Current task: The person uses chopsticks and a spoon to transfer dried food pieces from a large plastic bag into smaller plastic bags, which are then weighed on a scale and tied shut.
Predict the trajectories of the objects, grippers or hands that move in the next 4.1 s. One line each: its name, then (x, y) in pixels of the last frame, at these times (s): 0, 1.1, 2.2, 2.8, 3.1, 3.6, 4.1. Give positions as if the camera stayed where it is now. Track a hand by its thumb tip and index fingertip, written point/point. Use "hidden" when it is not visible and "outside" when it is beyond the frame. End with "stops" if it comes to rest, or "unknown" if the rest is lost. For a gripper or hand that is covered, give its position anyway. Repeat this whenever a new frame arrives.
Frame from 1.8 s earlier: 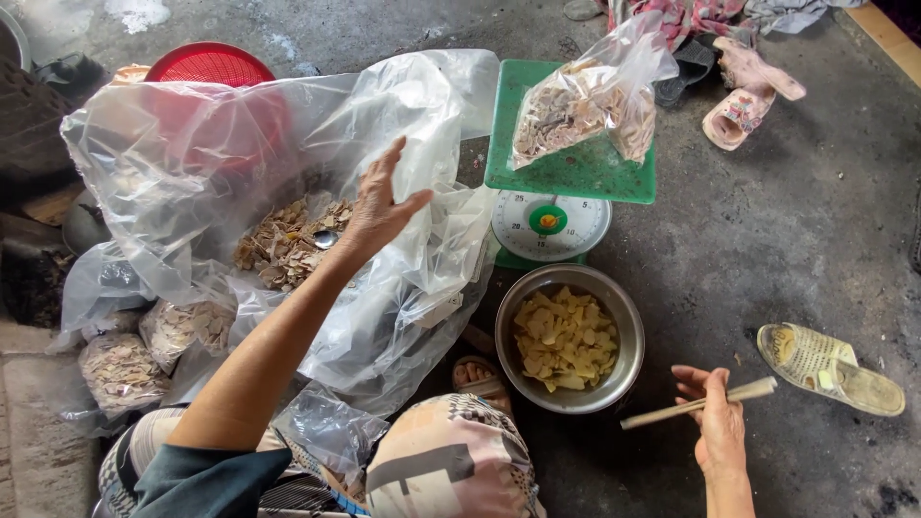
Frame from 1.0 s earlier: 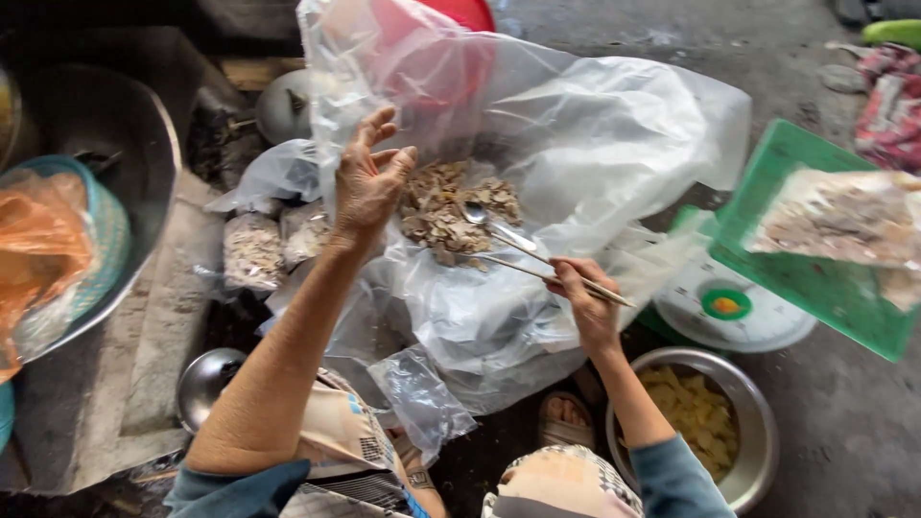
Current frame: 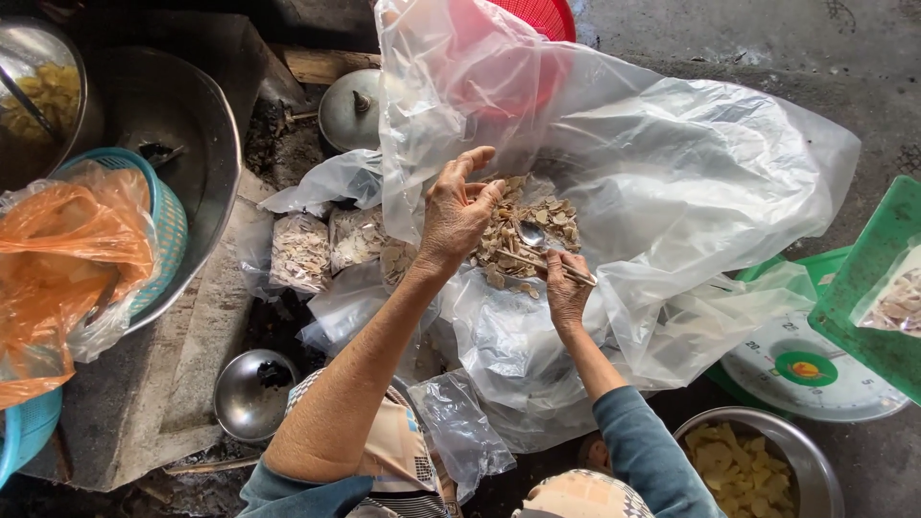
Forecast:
pair of wooden chopsticks: (547, 263) (689, 374) outside outside outside outside outside
wide clear bag of dried slices: (892, 299) (892, 299) (892, 299) (892, 299) outside outside outside
clump of pale dried slices: hidden (598, 321) outside outside outside outside outside
left hand: (503, 181)/(493, 146) (517, 183)/(515, 153) (837, 245)/(884, 219) outside outside outside outside
right hand: (548, 244)/(544, 252) (723, 366)/(703, 370) outside outside outside outside outside

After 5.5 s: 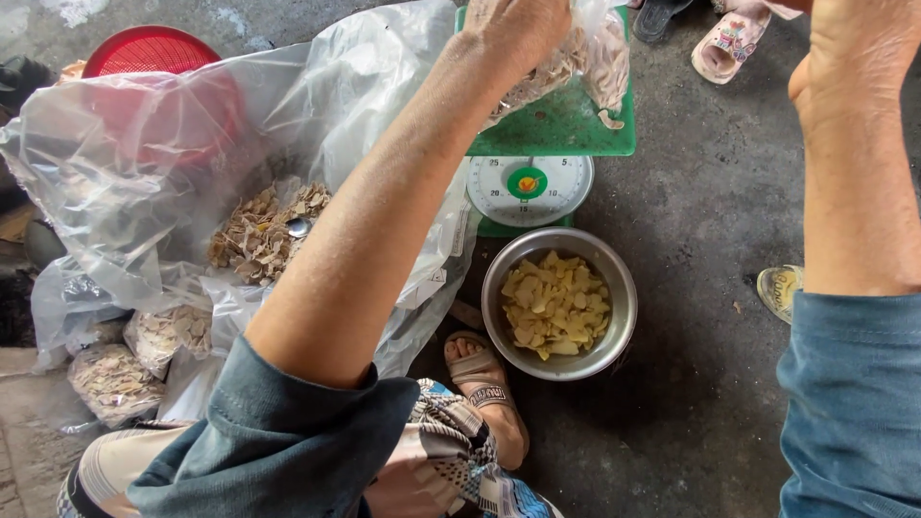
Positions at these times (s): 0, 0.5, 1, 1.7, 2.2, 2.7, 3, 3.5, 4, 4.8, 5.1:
pair of wooden chopsticks: hidden hidden (701, 97) (336, 247) (316, 244) (332, 238) (315, 252) (306, 222) (287, 210) (394, 221) (390, 210)
metal spoon: (304, 229) (304, 229) (304, 229) (304, 229) (304, 229) (304, 229) (304, 229) (304, 229) (304, 229) (336, 229) (326, 210)

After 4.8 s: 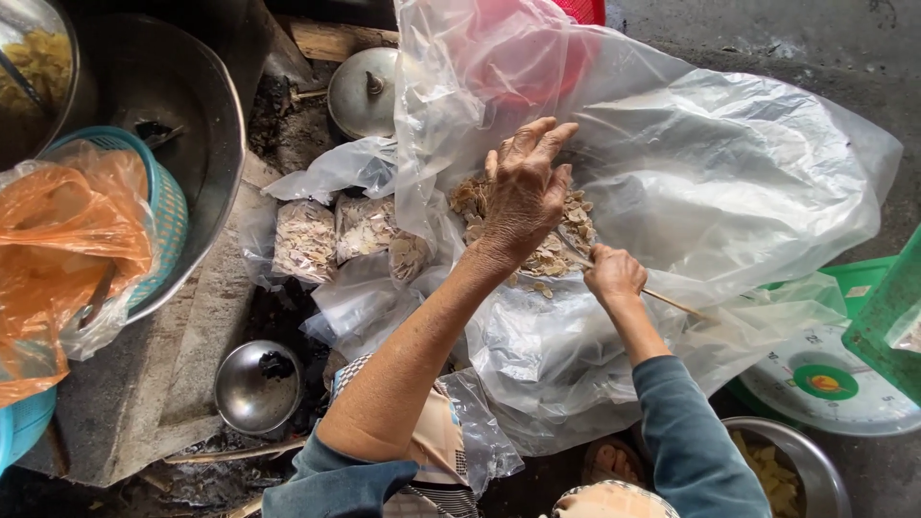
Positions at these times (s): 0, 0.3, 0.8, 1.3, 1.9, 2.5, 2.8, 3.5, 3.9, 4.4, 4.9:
pair of wooden chopsticks: (638, 288) (668, 293) (634, 298) (637, 270) (657, 277) (744, 390) outside outside outside outside outside
metal spoon: (578, 252) (608, 246) (574, 262) (590, 258) (605, 264) (677, 313) (917, 467) outside outside outside outside
wide clear bag of dried slices: (908, 331) (908, 331) (908, 331) (908, 331) (908, 331) (908, 331) (908, 331) (908, 331) outside outside outside
spoonful of dried food pieces: hidden hidden hidden hidden hidden (614, 280) (792, 386) outside outside outside hidden
left hand: (566, 169)/(576, 124) (572, 173)/(583, 134) (579, 174)/(590, 135) (570, 174)/(581, 135) (557, 177)/(570, 142) (542, 178)/(556, 150) (550, 186)/(568, 157) outside outside outside outside
right hand: (599, 266)/(597, 262) (639, 267)/(636, 262) (605, 274)/(594, 269) (619, 260)/(615, 265) (637, 268)/(631, 268) (720, 327)/(713, 327) outside outside outside outside outside

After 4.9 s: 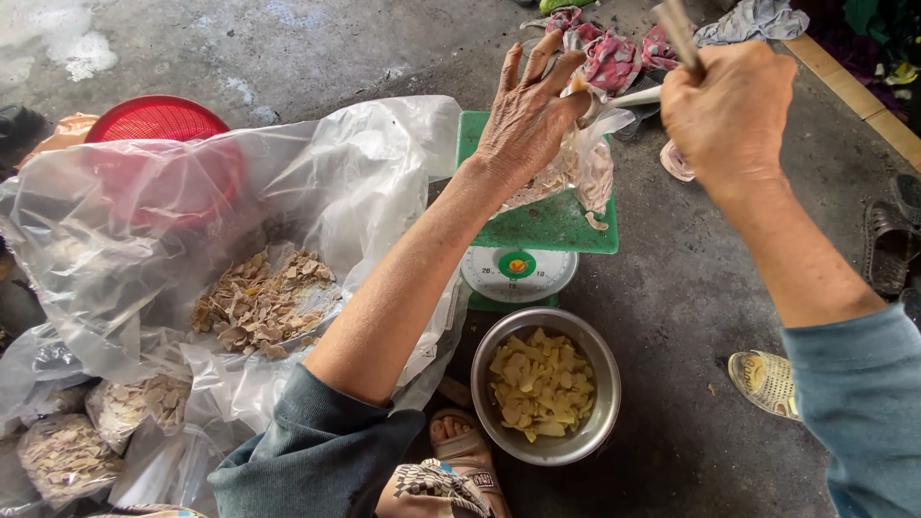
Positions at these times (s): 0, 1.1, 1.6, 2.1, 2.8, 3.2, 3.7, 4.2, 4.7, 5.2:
pair of wooden chopsticks: (694, 65) hidden hidden (626, 258) (679, 452) (625, 358) (648, 181) (638, 161) (574, 156) (370, 215)
metal spoon: (640, 98) hidden hidden (555, 302) (287, 325) (296, 370) (281, 365) stops
wide clear bag of dried slices: (550, 176) (531, 175) (531, 175) (531, 175) (531, 175) (531, 175) (544, 161) (518, 163) (348, 261) (99, 440)
small narrow clear bag of dried slices: (594, 176) (594, 176) (594, 176) (594, 176) (594, 176) (594, 176) (600, 171) (595, 153) (499, 205) (381, 297)

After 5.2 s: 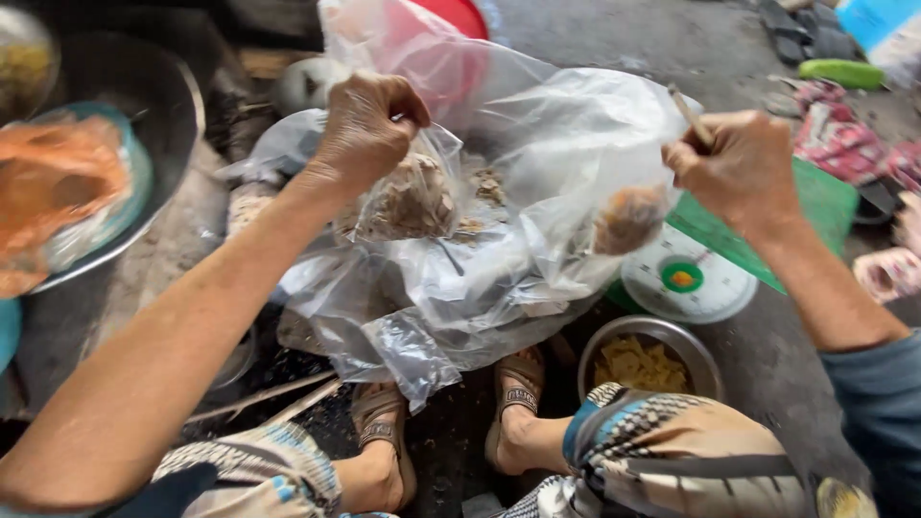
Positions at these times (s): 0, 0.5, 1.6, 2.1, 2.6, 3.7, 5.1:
pair of wooden chopsticks: (705, 138) (512, 260) (484, 301) (495, 248) (464, 253) (459, 264) (459, 264)
wide clear bag of dried slices: (406, 196) (362, 235) (345, 252) (360, 268) (347, 265) (337, 259) (341, 231)
small narrow clear bag of dried slices: (630, 216) (445, 247) (392, 292) stops
left hand: (415, 122)/(436, 122) (348, 183)/(364, 183) (330, 212)/(345, 210) (349, 238)/(358, 235) (335, 230)/(341, 221) (322, 226)/(304, 202) (254, 192)/(263, 214)
right hand: (669, 147)/(671, 163) (468, 226)/(473, 234) (447, 266)/(452, 270) (476, 223)/(479, 230) (449, 272)/(459, 270) (370, 248)/(379, 240) (390, 186)/(398, 198)

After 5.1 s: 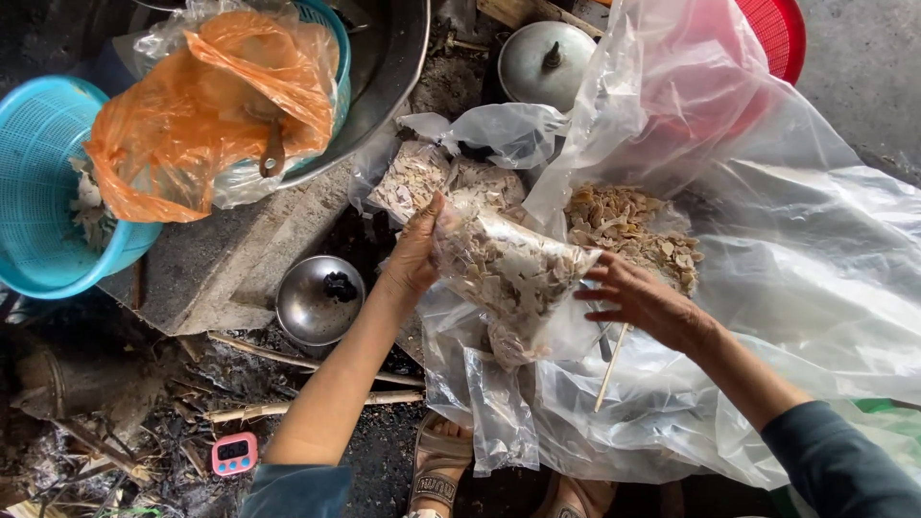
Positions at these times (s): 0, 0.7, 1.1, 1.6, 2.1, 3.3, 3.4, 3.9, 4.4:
metal spoon: (604, 323) (604, 323) (604, 323) (604, 323) (604, 323) (594, 293) (593, 294) (647, 255) (692, 287)
left hand: (445, 190)/(443, 221) (461, 209)/(476, 233) (524, 227)/(523, 231) (532, 245)/(541, 217) (508, 250)/(508, 241) (491, 248)/(487, 265) (499, 263)/(488, 262) (488, 288)/(495, 264) (477, 263)/(480, 253)
right hand: (606, 262)/(587, 253) (520, 303)/(533, 220) (524, 262)/(515, 230) (546, 234)/(533, 224) (587, 238)/(579, 220) (598, 334)/(608, 333) (591, 335)/(602, 337) (623, 299)/(617, 307) (699, 312)/(697, 321)

